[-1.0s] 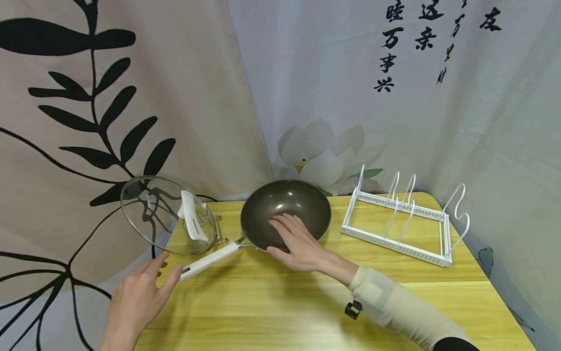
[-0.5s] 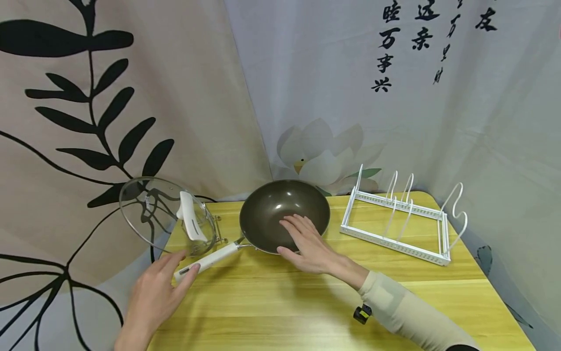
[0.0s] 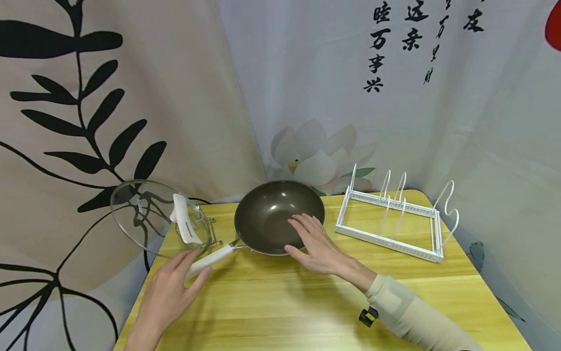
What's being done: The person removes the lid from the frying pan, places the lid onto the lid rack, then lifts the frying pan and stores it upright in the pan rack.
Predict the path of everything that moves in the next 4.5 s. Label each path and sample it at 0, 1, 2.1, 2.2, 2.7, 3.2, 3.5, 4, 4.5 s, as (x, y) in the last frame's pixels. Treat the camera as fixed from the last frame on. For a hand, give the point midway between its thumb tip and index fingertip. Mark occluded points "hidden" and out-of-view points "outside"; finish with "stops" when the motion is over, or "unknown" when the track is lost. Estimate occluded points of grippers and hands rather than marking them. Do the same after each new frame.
left hand: (201, 259) (211, 259) (213, 258) (214, 258) (213, 259) (213, 262) (215, 265) (217, 266) (221, 269)
right hand: (283, 233) (297, 233) (301, 235) (302, 235) (306, 236) (307, 235) stops

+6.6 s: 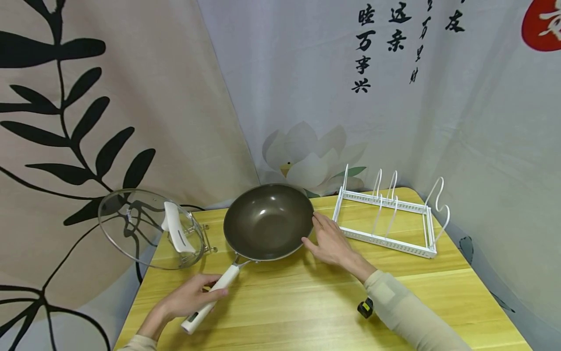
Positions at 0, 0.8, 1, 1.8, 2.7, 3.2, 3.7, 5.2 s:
left hand: (224, 287) (228, 292) (228, 294) (235, 296) (244, 297) (250, 298) (255, 299) (266, 298)

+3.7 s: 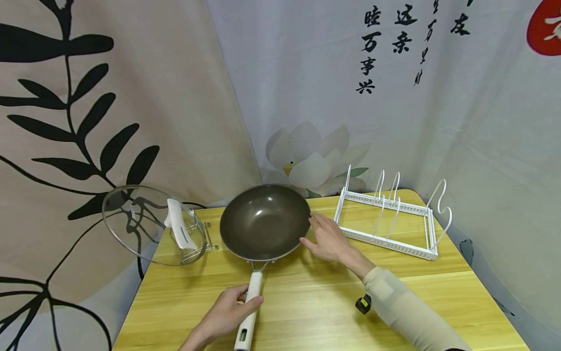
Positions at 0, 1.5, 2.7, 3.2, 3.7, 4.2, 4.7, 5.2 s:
left hand: (256, 297) (268, 296) (277, 298) (281, 297) (283, 296) (287, 294) (290, 292) (296, 292)

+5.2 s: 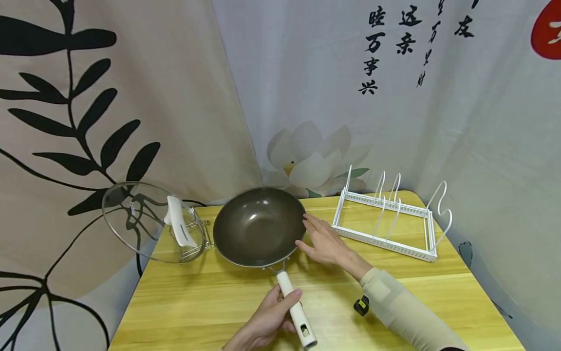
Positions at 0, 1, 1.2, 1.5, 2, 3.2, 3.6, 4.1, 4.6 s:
left hand: (295, 291) (297, 292) (297, 295) (297, 299) (301, 305) (308, 307) stops
right hand: (295, 230) (295, 233) (294, 238) (292, 247) (288, 263) (274, 280) (270, 279) stops

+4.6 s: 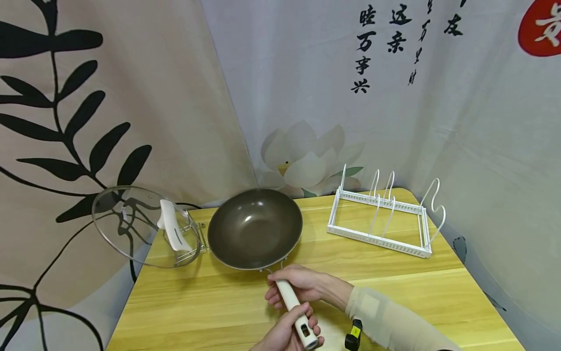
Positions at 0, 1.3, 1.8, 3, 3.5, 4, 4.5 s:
dark frying pan with white handle: (255, 230) (256, 230) (256, 231) (254, 218) (259, 210) (263, 205) (266, 200)
right hand: (264, 283) (264, 281) (263, 281) (264, 279) (266, 275) (268, 272) (268, 271)

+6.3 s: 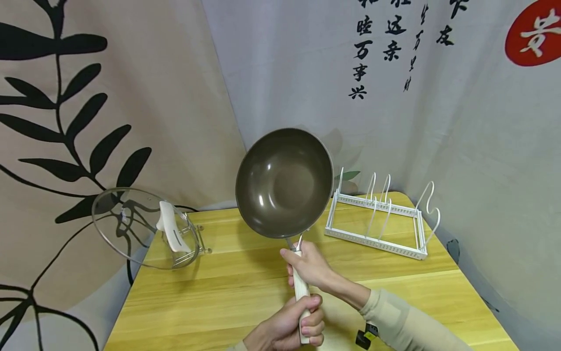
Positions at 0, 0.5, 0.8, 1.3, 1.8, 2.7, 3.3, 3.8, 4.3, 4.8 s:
dark frying pan with white handle: (285, 185) (289, 184) (292, 182) (297, 177) (302, 173) (314, 167) (324, 163) (332, 161) (344, 160) (354, 159)
left hand: (309, 308) (311, 306) (313, 305) (316, 303) (319, 301) (323, 302) (332, 300) (334, 300) (336, 302) (338, 303)
right hand: (279, 257) (282, 255) (285, 254) (289, 251) (294, 248) (303, 244) (312, 241) (316, 240) (322, 241) (328, 241)

